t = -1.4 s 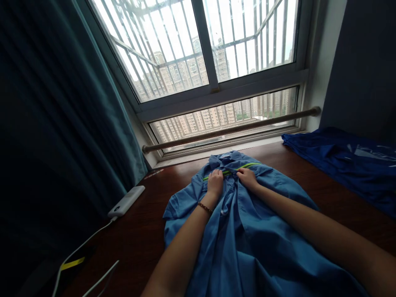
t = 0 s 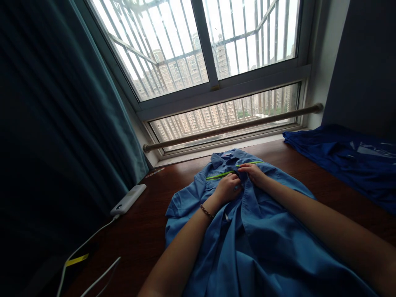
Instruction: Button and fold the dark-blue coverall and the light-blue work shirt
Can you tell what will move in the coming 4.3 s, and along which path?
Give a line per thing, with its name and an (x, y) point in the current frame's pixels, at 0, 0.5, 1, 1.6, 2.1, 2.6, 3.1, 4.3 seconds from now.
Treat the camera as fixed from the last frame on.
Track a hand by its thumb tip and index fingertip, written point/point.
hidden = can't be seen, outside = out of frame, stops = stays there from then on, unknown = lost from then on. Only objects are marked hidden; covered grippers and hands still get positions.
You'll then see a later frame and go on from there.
left hand: (241, 188)/(242, 188) (238, 196)/(240, 194) (237, 195)/(238, 191) (237, 189)/(234, 188) (236, 187)/(234, 186) (233, 183)/(231, 180) (233, 179)/(229, 177) (232, 175)/(229, 176)
right hand: (239, 170)/(239, 166) (242, 183)/(242, 180) (239, 178)/(241, 177) (236, 186)/(239, 182) (237, 186)/(239, 183) (235, 183)/(234, 178) (234, 176)/(235, 173) (231, 178)/(230, 174)

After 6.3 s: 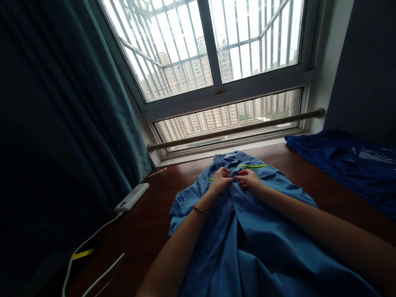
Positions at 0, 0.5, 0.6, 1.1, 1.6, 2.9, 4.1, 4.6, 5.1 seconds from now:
light-blue work shirt: (238, 210) (242, 214) (242, 214) (236, 202) (237, 203) (238, 210) (240, 222) (237, 231) (243, 230)
left hand: (234, 180)/(230, 174) (237, 187)/(237, 184) (239, 195)/(239, 186) (232, 181)/(234, 182) (232, 186)/(230, 191) (228, 224)/(222, 206) outside/(147, 290) outside (209, 289)/(201, 250)
right hand: (235, 177)/(238, 174) (251, 191)/(247, 191) (252, 188)/(248, 188) (242, 172)/(240, 173) (241, 175)/(238, 172) (239, 201)/(243, 190) (297, 235)/(277, 210) (346, 272)/(333, 272) outside

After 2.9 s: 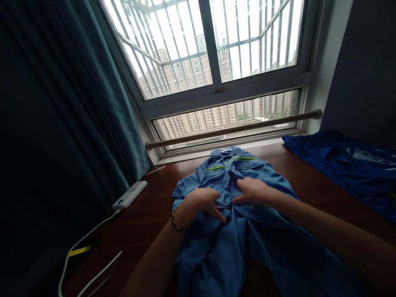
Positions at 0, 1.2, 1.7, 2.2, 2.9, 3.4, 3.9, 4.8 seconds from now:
light-blue work shirt: (235, 208) (237, 219) (234, 227) (239, 226) (243, 225) (247, 216) (245, 221) (245, 222)
left hand: (225, 222)/(220, 204) outside/(144, 285) outside (205, 284)/(198, 247) outside (251, 213)/(255, 204) (243, 212)/(242, 210) (242, 206)/(239, 203)
right hand: (236, 199)/(240, 189) (291, 232)/(273, 208) (335, 264)/(324, 265) outside/(308, 295) (249, 196)/(252, 195) (251, 192)/(252, 185) (252, 192)/(248, 192) (246, 201)/(240, 203)

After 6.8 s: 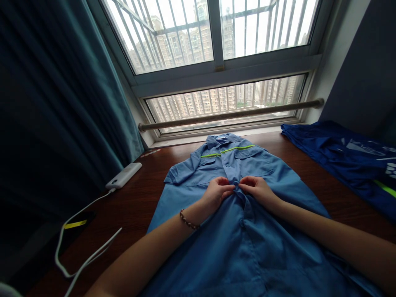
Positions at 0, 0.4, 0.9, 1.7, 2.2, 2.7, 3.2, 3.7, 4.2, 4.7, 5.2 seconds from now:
light-blue work shirt: (237, 202) (237, 202) (237, 203) (237, 202) (237, 201) (231, 183) (229, 185) stops
left hand: (237, 188)/(229, 183) (236, 189)/(231, 183) (237, 189)/(238, 186) (236, 188)/(236, 187) (226, 185)/(224, 174) (215, 166)/(215, 162) (229, 176)/(231, 178) (237, 202)/(236, 196) (235, 189)/(228, 186) (236, 184)/(229, 180) (235, 183)/(229, 180)
right hand: (238, 186)/(239, 186) (238, 187)/(238, 187) (237, 187)/(237, 187) (238, 188)/(237, 186) (241, 189)/(242, 175) (238, 169)/(238, 161) (233, 182)/(236, 179) (237, 181)/(239, 181) (243, 187)/(238, 180) (238, 177)/(237, 173) (237, 177)/(234, 176)

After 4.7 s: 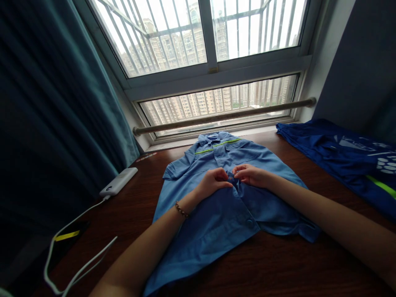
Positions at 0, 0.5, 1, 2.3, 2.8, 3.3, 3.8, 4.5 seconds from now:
left hand: (233, 186)/(226, 182) (233, 185)/(227, 182) (229, 187)/(226, 185) (226, 181)/(224, 182) (238, 207)/(242, 206) (239, 214)/(240, 208) (221, 181)/(224, 177) (236, 180)/(225, 176)
right hand: (235, 178)/(234, 174) (235, 179)/(232, 177) (229, 187)/(229, 182) (230, 179)/(230, 180) (243, 192)/(242, 190) (251, 195)/(247, 198) (241, 169)/(243, 170) (242, 164)/(240, 161)

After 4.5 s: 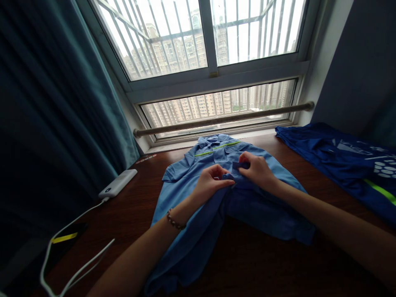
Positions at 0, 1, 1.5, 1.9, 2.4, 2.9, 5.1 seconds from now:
left hand: (235, 182)/(224, 179) (236, 184)/(231, 183) (235, 182)/(229, 180) (233, 184)/(231, 178) (228, 185)/(229, 185) (227, 185)/(228, 182) unknown
right hand: (241, 167)/(239, 163) (233, 173)/(235, 171) (233, 166)/(233, 174) (232, 181)/(233, 179) (233, 183)/(232, 178) (233, 191)/(226, 177) unknown

